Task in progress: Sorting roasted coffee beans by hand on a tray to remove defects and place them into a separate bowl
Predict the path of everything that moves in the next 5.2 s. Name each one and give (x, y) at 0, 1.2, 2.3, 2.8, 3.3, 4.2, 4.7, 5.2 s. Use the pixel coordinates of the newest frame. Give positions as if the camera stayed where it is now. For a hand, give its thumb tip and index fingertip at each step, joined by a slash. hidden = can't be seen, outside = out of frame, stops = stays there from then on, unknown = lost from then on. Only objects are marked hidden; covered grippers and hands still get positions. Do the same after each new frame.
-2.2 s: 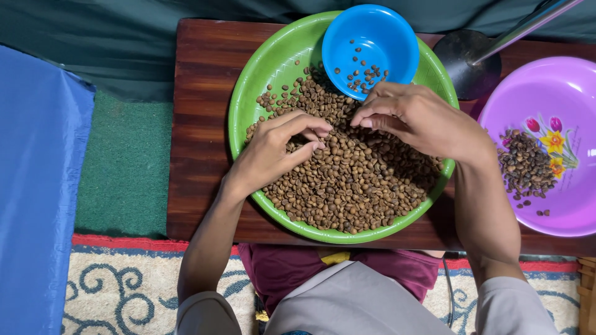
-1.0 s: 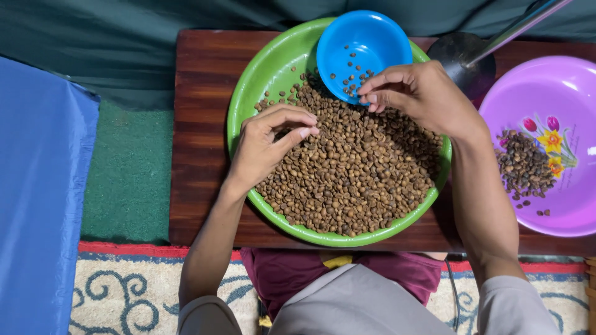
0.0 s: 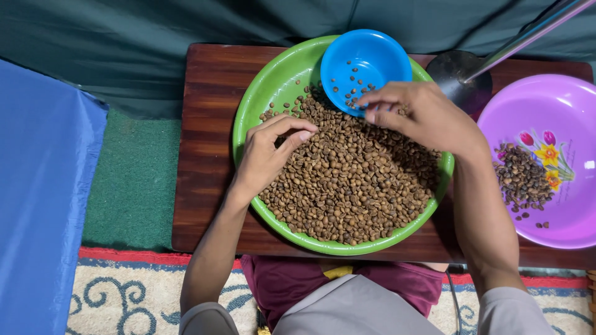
left hand: (308, 131)/(317, 126) (304, 109)/(311, 100) (252, 169)/(248, 160) (271, 167)/(270, 158) (306, 154)/(326, 152) (313, 143)/(345, 140) (315, 145)/(341, 132) (302, 162)/(309, 154)
right hand: (366, 116)/(356, 100) (360, 146)/(353, 133) (276, 138)/(276, 127) (281, 156)/(275, 147) (338, 160)/(338, 153) (371, 160)/(355, 152) (380, 169)/(360, 158) (356, 169)/(345, 160)

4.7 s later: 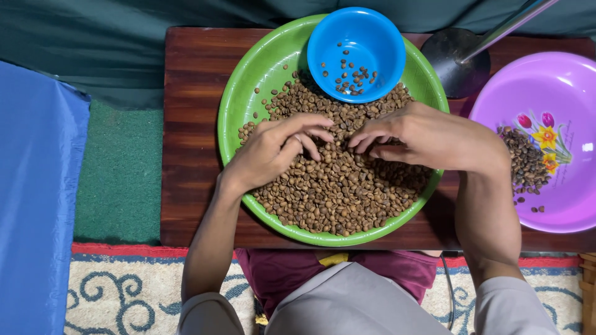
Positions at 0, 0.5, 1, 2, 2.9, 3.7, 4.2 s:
left hand: (303, 136)/(330, 122) (290, 154)/(299, 146) (306, 147)/(313, 140) (341, 172)/(345, 155) (326, 180)/(327, 164) (312, 197)/(316, 186) (318, 166)/(322, 160)
right hand: (372, 160)/(351, 149) (347, 161)/(336, 152) (363, 141)/(352, 138) (355, 156)/(350, 146) (348, 186)/(342, 182) (359, 164)/(354, 153) (348, 172)/(346, 162)

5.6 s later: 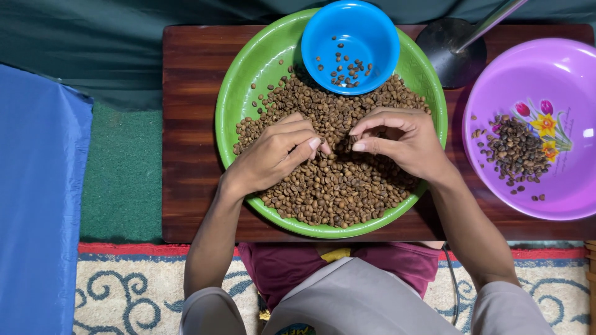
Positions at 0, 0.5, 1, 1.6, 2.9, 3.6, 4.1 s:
left hand: (322, 139)/(321, 161) (321, 137)/(324, 135) (317, 145)/(303, 153) (309, 129)/(292, 148) (336, 164)/(353, 159) (314, 140)/(324, 135) (318, 135)/(326, 129)
right hand: (353, 146)/(355, 134) (364, 135)/(355, 120) (401, 172)/(401, 153) (392, 166)/(388, 147) (399, 150)/(401, 131) (355, 154)/(341, 141) (395, 137)/(382, 130)

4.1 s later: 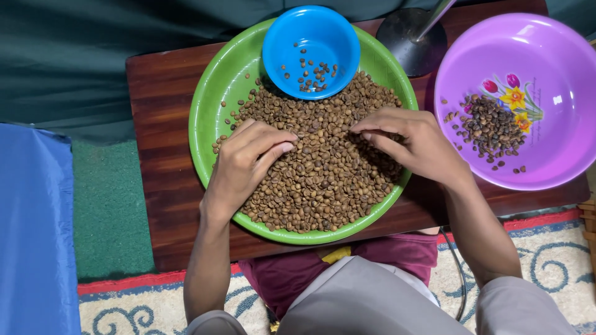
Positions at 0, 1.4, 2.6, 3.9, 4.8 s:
left hand: (290, 146)/(297, 140) (301, 151)/(309, 142) (324, 147)/(329, 131) (313, 179)/(311, 174) (307, 155)/(313, 155)
right hand: (366, 137)/(352, 132) (339, 150)/(337, 144) (342, 145)/(337, 123) (339, 160)/(332, 139) (366, 177)/(359, 154)

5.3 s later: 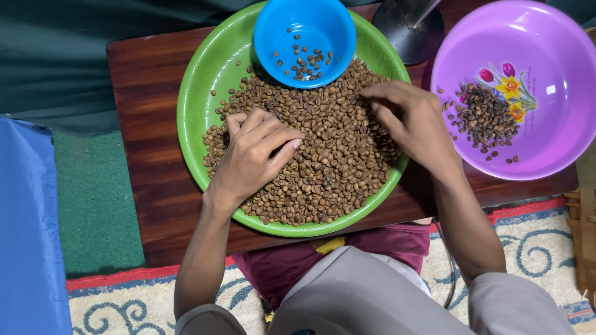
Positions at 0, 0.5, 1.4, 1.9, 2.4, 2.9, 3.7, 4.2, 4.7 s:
left hand: (298, 141)/(304, 139) (297, 139)/(304, 136) (308, 150)/(314, 141) (304, 153)/(304, 153) (303, 152)/(304, 148) (292, 145)/(295, 141) (272, 135)/(294, 129) (287, 152)/(290, 139) (287, 144)/(299, 113)
right hand: (375, 107)/(363, 97) (342, 118)/(333, 114) (340, 139)/(317, 118) (333, 133)/(323, 120) (326, 144)/(324, 133) (336, 120)/(332, 119) (318, 148)/(308, 143) (323, 148)/(316, 142) (320, 142)/(311, 133)

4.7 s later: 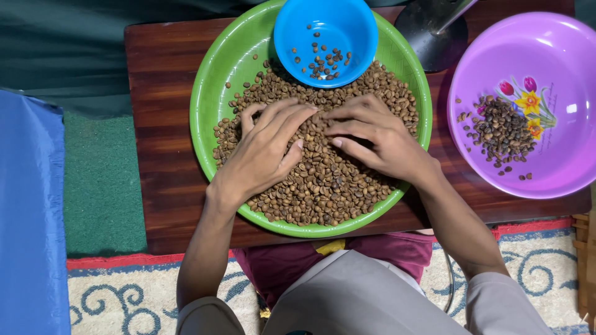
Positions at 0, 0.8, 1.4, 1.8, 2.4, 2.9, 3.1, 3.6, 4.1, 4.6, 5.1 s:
left hand: (300, 142)/(315, 111) (293, 138)/(299, 128) (298, 142)/(307, 118) (291, 146)/(299, 114) (278, 134)/(281, 121) (319, 180)/(319, 161) (322, 174)/(320, 160) (312, 154)/(317, 141) (318, 165)/(315, 158) (302, 146)/(305, 140) (303, 150)/(307, 152)
right hand: (334, 142)/(326, 133) (340, 147)/(329, 147) (347, 137)/(330, 123) (336, 136)/(327, 125) (326, 171)/(317, 151) (341, 199)/(332, 169) (333, 172)/(335, 155) (344, 156)/(339, 144) (343, 142)/(341, 127) (319, 179)/(313, 165) (331, 170)/(330, 157)

